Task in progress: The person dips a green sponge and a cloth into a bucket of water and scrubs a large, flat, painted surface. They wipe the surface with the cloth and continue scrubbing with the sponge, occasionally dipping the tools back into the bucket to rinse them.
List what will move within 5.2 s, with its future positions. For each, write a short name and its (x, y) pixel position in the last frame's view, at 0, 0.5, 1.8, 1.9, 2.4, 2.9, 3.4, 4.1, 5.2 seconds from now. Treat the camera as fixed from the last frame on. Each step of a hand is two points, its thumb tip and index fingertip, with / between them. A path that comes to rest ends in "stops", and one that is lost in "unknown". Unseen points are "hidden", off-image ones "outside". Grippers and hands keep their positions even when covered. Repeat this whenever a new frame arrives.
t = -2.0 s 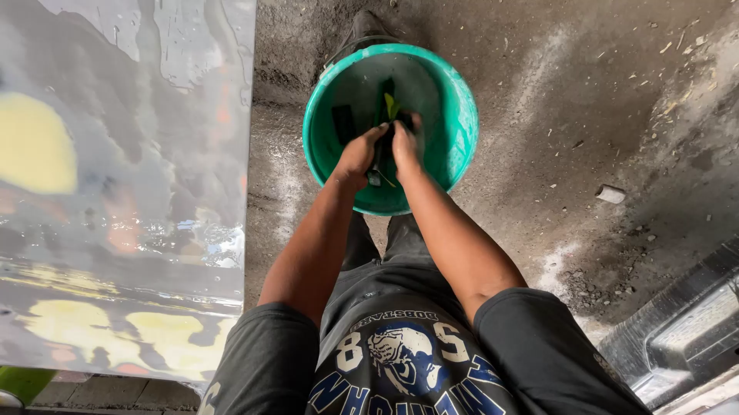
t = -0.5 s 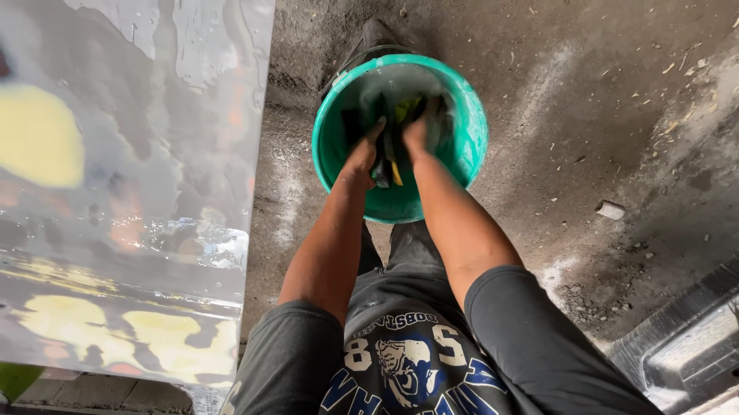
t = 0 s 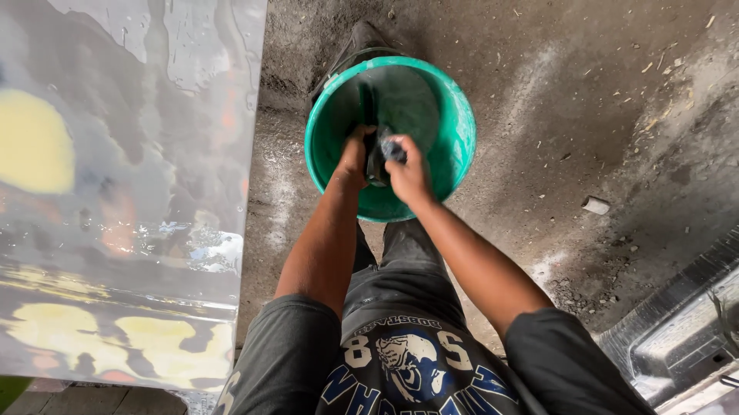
green sanding sponge block with dark sandpaper: (373, 144) (383, 128) (390, 152) (395, 148) (395, 191) (403, 202) (398, 194) (388, 198) (152, 398)
gray and yellow cloth: (394, 150) (400, 124) (440, 272) (443, 267) (457, 279) (437, 295) (469, 307) (438, 202) (138, 389)
left hand: (371, 127)/(385, 135) (373, 111)/(402, 135) (346, 146)/(396, 126) (357, 150)/(404, 136) (357, 182)/(409, 164) (370, 189)/(422, 178) (369, 190)/(410, 185) (339, 231)/(410, 200) (163, 398)/(153, 397)
right hand: (392, 163)/(392, 142) (390, 126)/(402, 97) (424, 281)/(414, 245) (434, 258)/(418, 242) (454, 255)/(425, 264) (441, 260)/(411, 270) (435, 260)/(431, 227) (404, 132)/(422, 139) (159, 361)/(117, 356)

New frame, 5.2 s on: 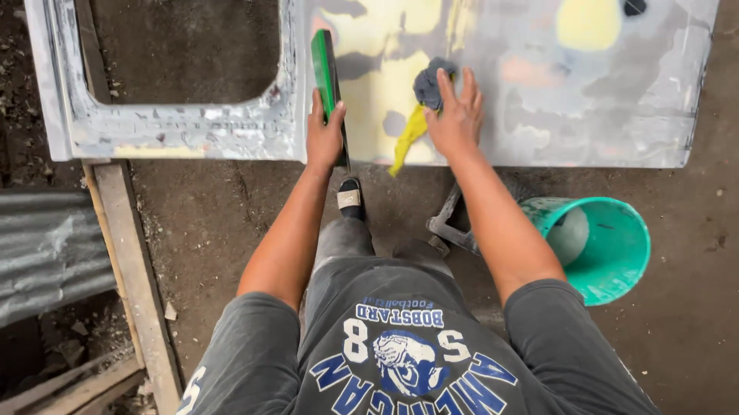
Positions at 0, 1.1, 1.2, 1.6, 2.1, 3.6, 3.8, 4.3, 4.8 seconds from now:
green sanding sponge block with dark sandpaper: (329, 92) (326, 79) (320, 74) (326, 8) outside (318, 92) (318, 89) (321, 80) (319, 80)
gray and yellow cloth: (425, 101) (402, 24) (400, 17) (398, 31) (393, 36) (463, 45) stops
left hand: (344, 108)/(314, 88) (340, 105)/(318, 70) (336, 93)/(308, 63) (340, 34)/outside (344, 22)/outside (327, 118)/(311, 76) (326, 114)/(310, 74) (331, 106)/(311, 67) (330, 104)/(309, 65)

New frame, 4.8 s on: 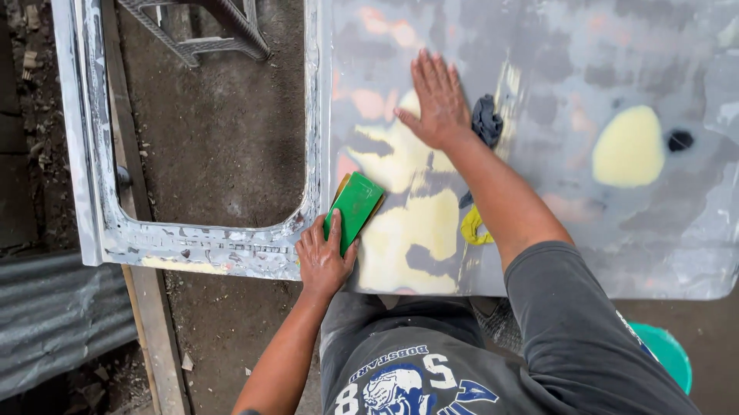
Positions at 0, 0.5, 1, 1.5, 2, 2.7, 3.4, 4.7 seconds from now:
green sanding sponge block with dark sandpaper: (345, 222) (347, 224) (348, 224) (347, 225) (347, 225) (348, 224) (347, 227) (387, 250)
left hand: (355, 243)/(336, 210) (355, 247)/(335, 213) (357, 247)/(336, 214) (355, 246)/(336, 214) (356, 247)/(335, 213) (357, 247)/(337, 212) (356, 251)/(337, 214) (398, 268)/(387, 236)
right hand: (397, 109)/(419, 57) (395, 196)/(414, 151) (409, 173)/(438, 128) (418, 135)/(449, 90) (405, 228)/(433, 187) (397, 257)/(423, 216) (394, 261)/(428, 222) (432, 263)/(441, 232)

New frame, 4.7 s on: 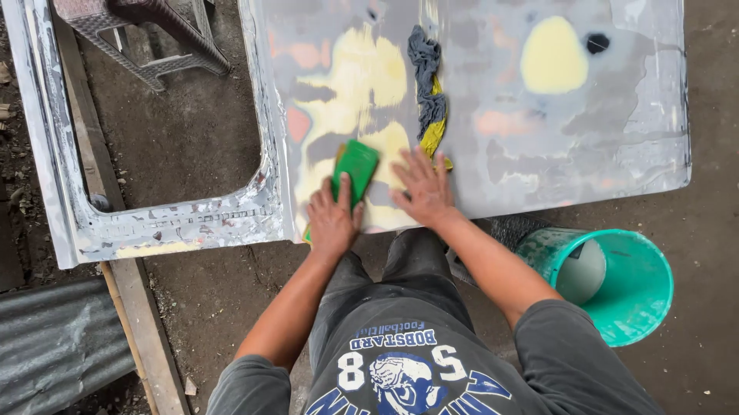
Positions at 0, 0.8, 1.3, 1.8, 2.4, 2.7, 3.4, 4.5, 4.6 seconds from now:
green sanding sponge block with dark sandpaper: (345, 188) (381, 147) (389, 153) (393, 162) (392, 131) (393, 154) (392, 133) (388, 110) (387, 114)
left hand: (359, 205)/(342, 174) (398, 160)/(373, 131) (407, 167)/(384, 136) (410, 179)/(389, 147) (409, 144)/(387, 114) (412, 169)/(388, 139) (410, 144)/(387, 115) (407, 127)/(383, 99) (406, 128)/(380, 97)
right hand: (391, 194)/(394, 164) (427, 154)/(432, 123) stops

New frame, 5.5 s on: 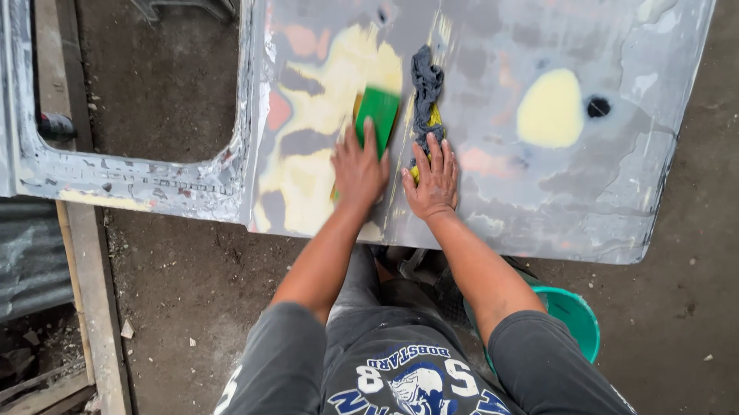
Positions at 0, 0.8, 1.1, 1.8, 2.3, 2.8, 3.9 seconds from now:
green sanding sponge block with dark sandpaper: (369, 139) (365, 182) (377, 124) (360, 176) (352, 152) (362, 143) (363, 144)
gray and yellow cloth: (427, 106) (427, 106) (428, 106) (428, 124) (432, 142) stops
left hand: (386, 154)/(367, 119) (379, 199)/(362, 164) (392, 144)/(374, 109) (374, 197)/(358, 158) (367, 172)/(348, 136) (375, 166)/(360, 125) (378, 164)/(364, 124)

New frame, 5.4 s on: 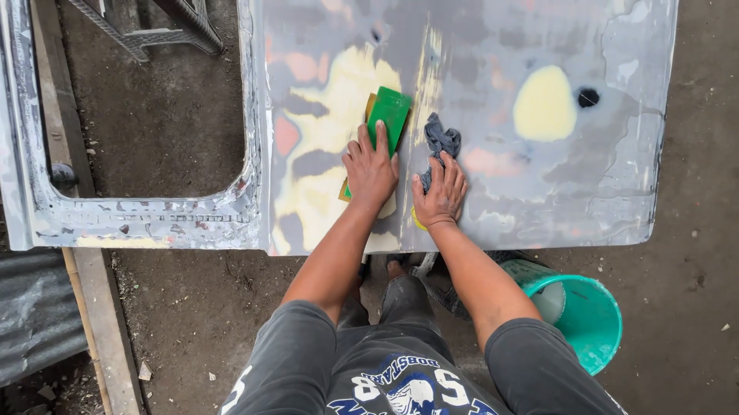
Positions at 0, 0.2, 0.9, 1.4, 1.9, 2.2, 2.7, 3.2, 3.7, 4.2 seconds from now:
green sanding sponge block with dark sandpaper: (379, 141) (372, 203) (347, 170) (342, 176) (327, 188) (315, 158) (294, 111) (318, 128) (315, 144) (311, 159)
gray and yellow cloth: (440, 150) (440, 150) (441, 150) (439, 149) (441, 148) (407, 160) (371, 118) (392, 138) stops
left hand: (393, 159)/(377, 121) (384, 219)/(370, 182) (363, 183)/(344, 150) (357, 193)/(339, 160) (343, 203)/(322, 170) (333, 175)/(310, 142) (312, 134)/(289, 98) (333, 156)/(318, 117) (327, 167)/(314, 127) (321, 180)/(310, 141)
right hand: (416, 179)/(432, 159) (416, 179)/(432, 159) (417, 180)/(432, 161) (417, 179)/(432, 159) (417, 180)/(431, 159) (368, 192)/(389, 164) (347, 161)/(351, 132) (373, 168)/(387, 144) stops

